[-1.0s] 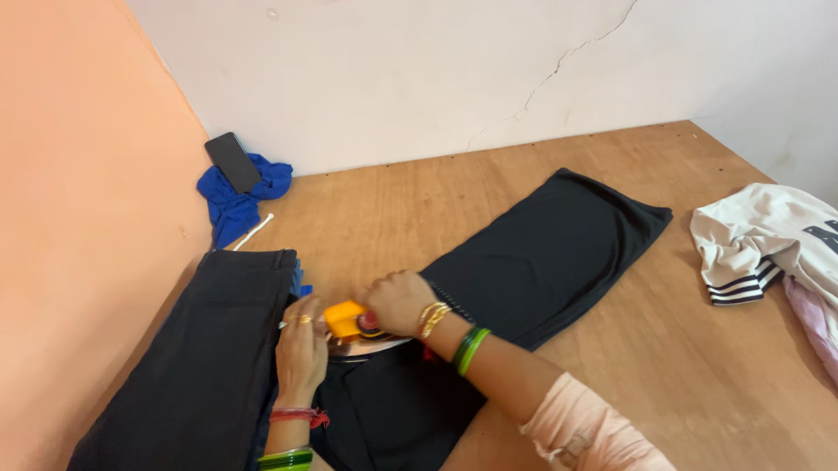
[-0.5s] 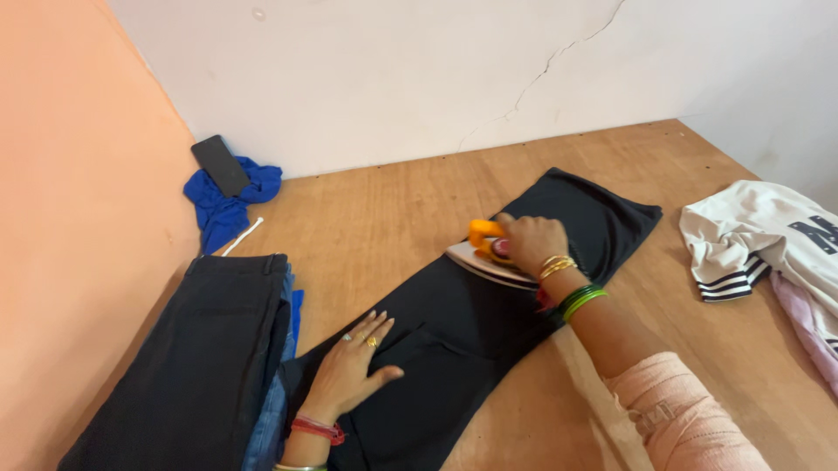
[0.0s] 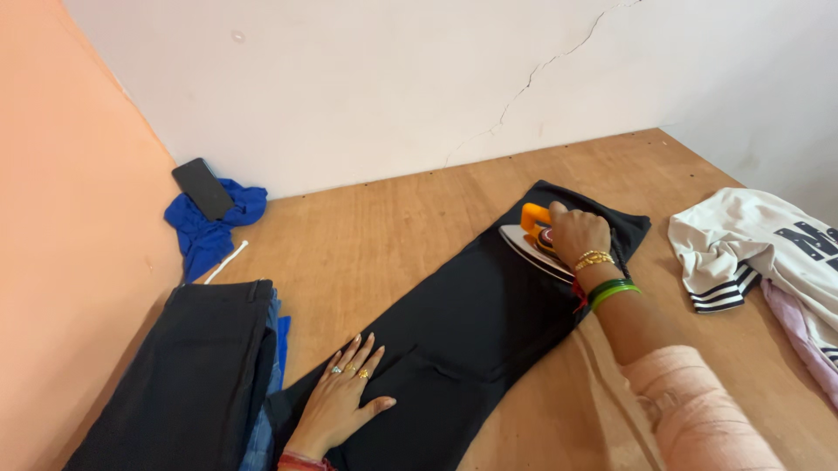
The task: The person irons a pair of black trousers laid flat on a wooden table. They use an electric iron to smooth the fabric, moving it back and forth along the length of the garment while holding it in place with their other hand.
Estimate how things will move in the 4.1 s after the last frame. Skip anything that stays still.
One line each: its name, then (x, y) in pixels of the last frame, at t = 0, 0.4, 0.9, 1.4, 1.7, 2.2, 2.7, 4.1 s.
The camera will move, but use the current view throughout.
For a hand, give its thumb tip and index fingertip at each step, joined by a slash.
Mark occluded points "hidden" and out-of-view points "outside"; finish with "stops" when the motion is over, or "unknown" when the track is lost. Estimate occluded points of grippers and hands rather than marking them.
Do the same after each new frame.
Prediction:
electric iron with orange handle: (543, 243) (516, 259) (535, 296) (554, 214) (560, 221) (566, 221) (551, 236) (516, 335)
left hand: (396, 403)/(378, 346) (392, 400)/(378, 348) (472, 342)/(453, 310) (479, 331)/(462, 298) (480, 331)/(461, 299) (479, 330)/(461, 296) (478, 329)/(462, 298) (414, 319)/(411, 299)
right hand: (553, 221)/(561, 218) (520, 246)/(531, 230) (536, 285)/(537, 262) (573, 192)/(579, 183) (569, 206)/(584, 188) (566, 212)/(594, 189) (552, 224)/(559, 213) (515, 319)/(525, 298)

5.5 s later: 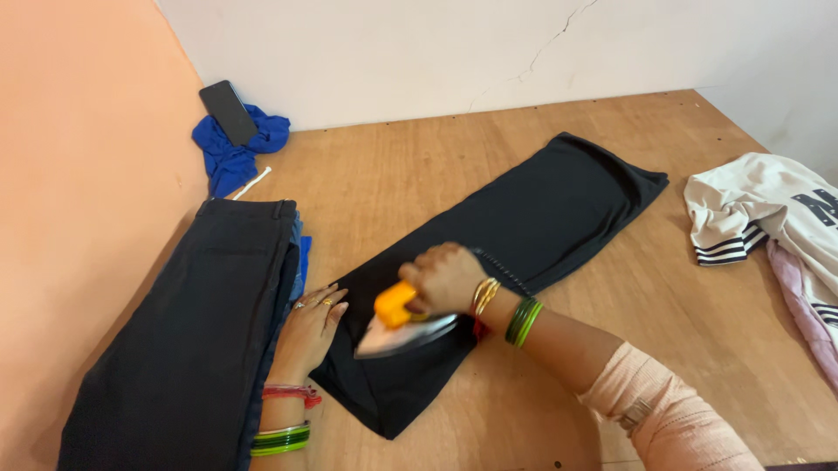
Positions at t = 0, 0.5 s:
electric iron with orange handle: (407, 321) (423, 264)
left hand: (344, 304)/(342, 291) (364, 328)/(343, 283)
right hand: (410, 300)/(416, 277) (427, 251)/(436, 231)

